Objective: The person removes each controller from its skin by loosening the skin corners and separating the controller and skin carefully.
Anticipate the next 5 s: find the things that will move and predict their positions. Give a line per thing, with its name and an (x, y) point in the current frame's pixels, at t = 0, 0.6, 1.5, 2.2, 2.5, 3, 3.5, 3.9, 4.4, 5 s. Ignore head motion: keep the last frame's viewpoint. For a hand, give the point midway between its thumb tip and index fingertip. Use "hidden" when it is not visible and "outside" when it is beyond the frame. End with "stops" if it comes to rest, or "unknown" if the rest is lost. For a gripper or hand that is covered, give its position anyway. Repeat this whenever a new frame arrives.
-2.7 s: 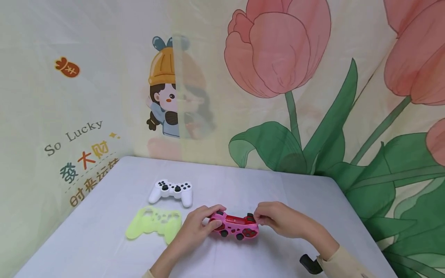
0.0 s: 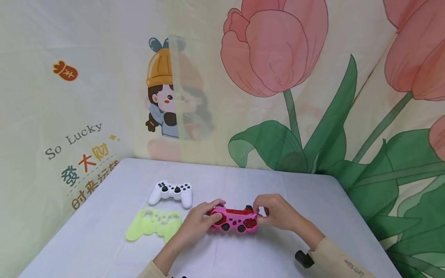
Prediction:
red game controller: (234, 217) (234, 216) (234, 217) (234, 218) (234, 218) (235, 219) (241, 227) (243, 228) (244, 230) (244, 232)
pink silicone controller skin: (234, 222) (234, 221) (234, 222) (233, 223) (234, 223) (233, 225) (239, 233) (241, 234) (241, 236) (241, 239)
left hand: (222, 210) (221, 209) (223, 211) (223, 211) (223, 211) (223, 214) (232, 221) (235, 224) stops
right hand: (254, 217) (260, 228) (256, 221) (239, 212) (239, 214) (240, 216) (247, 225) (249, 227) (249, 229) (250, 232)

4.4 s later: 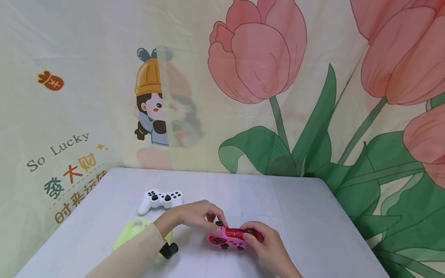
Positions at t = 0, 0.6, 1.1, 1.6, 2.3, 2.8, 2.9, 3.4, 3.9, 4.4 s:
red game controller: (235, 235) (235, 237) (237, 238) (237, 240) (236, 242) (236, 244) (236, 243) (239, 236) (240, 231) (240, 231)
pink silicone controller skin: (232, 241) (232, 244) (235, 246) (235, 247) (234, 250) (234, 251) (234, 251) (236, 242) (238, 236) (238, 237)
left hand: (222, 232) (223, 232) (224, 236) (223, 238) (222, 240) (221, 241) (221, 240) (222, 228) (219, 221) (216, 225)

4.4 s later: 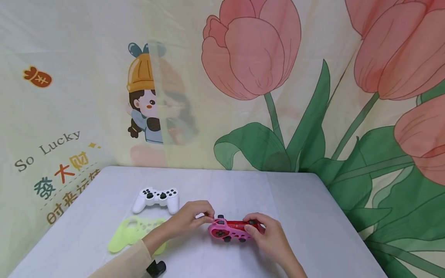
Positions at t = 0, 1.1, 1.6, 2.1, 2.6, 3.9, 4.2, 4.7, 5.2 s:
left hand: (212, 222) (218, 214) (226, 226) (225, 223) (222, 222) (218, 224) (214, 225) (214, 223) (216, 214)
right hand: (243, 224) (241, 222) (241, 219) (240, 218) (241, 219) (240, 220) (240, 220) (240, 218) (244, 215)

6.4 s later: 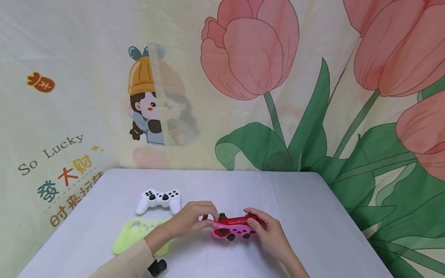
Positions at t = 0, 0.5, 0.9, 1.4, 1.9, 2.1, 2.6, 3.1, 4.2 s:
left hand: (216, 227) (216, 227) (218, 225) (216, 222) (217, 224) (216, 223) (213, 225) (209, 232) (208, 227)

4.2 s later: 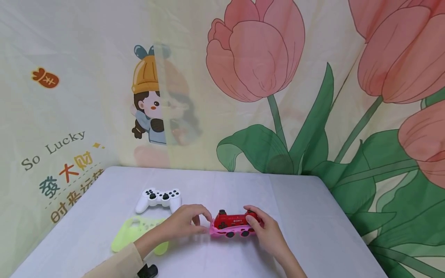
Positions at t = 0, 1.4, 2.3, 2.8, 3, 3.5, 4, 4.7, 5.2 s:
red game controller: (236, 222) (232, 218) (222, 225) (223, 226) stops
pink silicone controller skin: (235, 230) (230, 226) (221, 232) (222, 233) (222, 233) (223, 233) (224, 233) stops
left hand: (208, 228) (214, 211) (204, 222) (205, 224) (205, 224) (206, 224) (207, 224) (209, 225) (211, 227)
right hand: (243, 213) (243, 216) (235, 222) (235, 224) (235, 222) (230, 228) (232, 231) stops

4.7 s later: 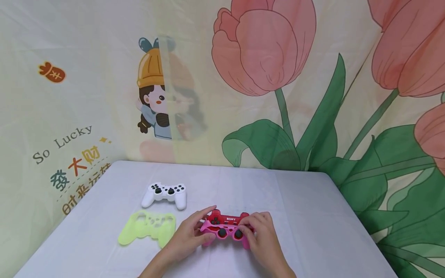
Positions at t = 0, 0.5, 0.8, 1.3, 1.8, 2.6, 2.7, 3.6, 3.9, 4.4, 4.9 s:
pink silicone controller skin: (229, 232) (229, 233) (229, 234) (227, 233) (228, 235) (227, 234) (226, 234) (226, 232) (225, 232) (218, 232) (216, 232)
right hand: (236, 228) (236, 229) (237, 231) (239, 238) (239, 243) (237, 240) (237, 238) (230, 231) (222, 229) stops

